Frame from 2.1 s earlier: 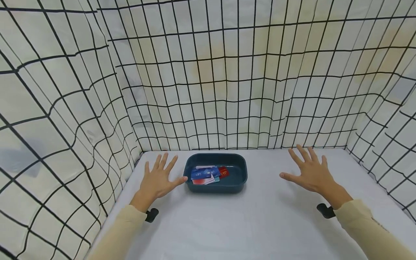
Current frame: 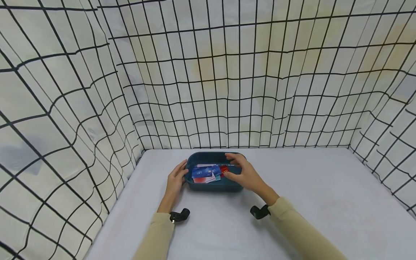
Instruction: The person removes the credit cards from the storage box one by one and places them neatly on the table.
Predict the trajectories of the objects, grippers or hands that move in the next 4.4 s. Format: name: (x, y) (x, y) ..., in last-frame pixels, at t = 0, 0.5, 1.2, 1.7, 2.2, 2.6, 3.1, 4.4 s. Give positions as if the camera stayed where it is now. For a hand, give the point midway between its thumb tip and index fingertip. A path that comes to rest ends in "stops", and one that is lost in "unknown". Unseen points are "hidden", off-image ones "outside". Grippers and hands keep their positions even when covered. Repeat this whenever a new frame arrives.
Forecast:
right hand: (217, 164) (207, 162) (201, 162) (198, 163) (198, 168) (199, 170) stops

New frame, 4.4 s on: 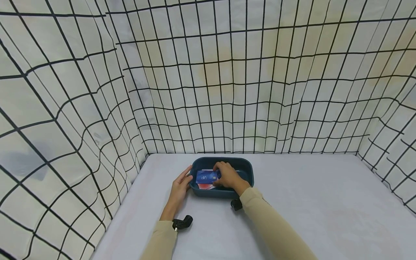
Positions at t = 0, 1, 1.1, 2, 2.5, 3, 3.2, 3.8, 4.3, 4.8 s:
blue credit card: (207, 177) (207, 177) (207, 177) (209, 168) (216, 159) (222, 158) (226, 159) (236, 162) (245, 161) (256, 159)
right hand: (205, 177) (206, 175) (206, 174) (207, 162) (215, 157) (222, 156) (226, 157) (237, 159) (246, 157) (257, 155)

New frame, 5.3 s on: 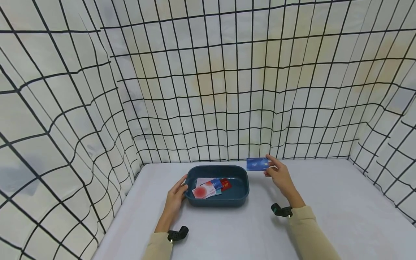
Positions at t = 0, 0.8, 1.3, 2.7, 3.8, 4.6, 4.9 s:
blue credit card: (258, 165) (265, 169) (267, 173) (268, 175) (266, 173) stops
right hand: (259, 161) (265, 166) (267, 170) (268, 173) (265, 172) stops

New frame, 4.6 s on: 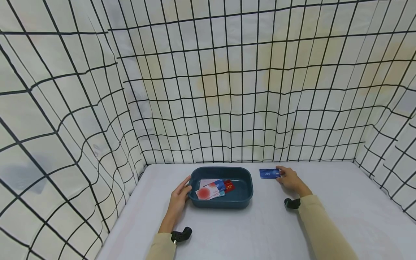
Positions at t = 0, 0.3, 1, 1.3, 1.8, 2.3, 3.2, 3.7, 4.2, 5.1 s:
right hand: (269, 173) (268, 172) (268, 172) (268, 172) (268, 172) (268, 172) (272, 168) (274, 162) (253, 152) (219, 167)

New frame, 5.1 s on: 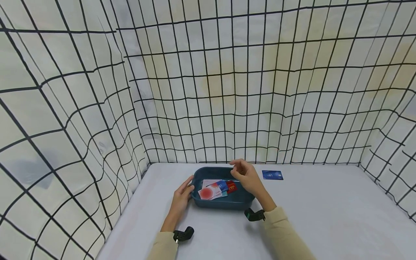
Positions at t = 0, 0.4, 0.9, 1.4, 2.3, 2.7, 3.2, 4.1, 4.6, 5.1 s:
red and white credit card: (210, 191) (210, 191) (210, 191) (210, 191) (210, 191) (210, 190) (210, 190) (211, 185) (212, 184) (211, 181)
right hand: (223, 167) (213, 175) (210, 177) (205, 179) (207, 187) (207, 189) (207, 188) (208, 185) (209, 181) (209, 178)

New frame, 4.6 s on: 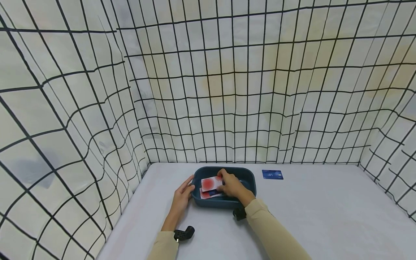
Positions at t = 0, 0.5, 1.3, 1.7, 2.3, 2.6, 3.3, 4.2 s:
red and white credit card: (213, 183) (212, 180) (212, 176) (212, 174) (216, 170) (223, 170) (236, 169) (256, 164)
right hand: (209, 181) (209, 178) (210, 172) (210, 169) (215, 167) (221, 167) (234, 166) (255, 161)

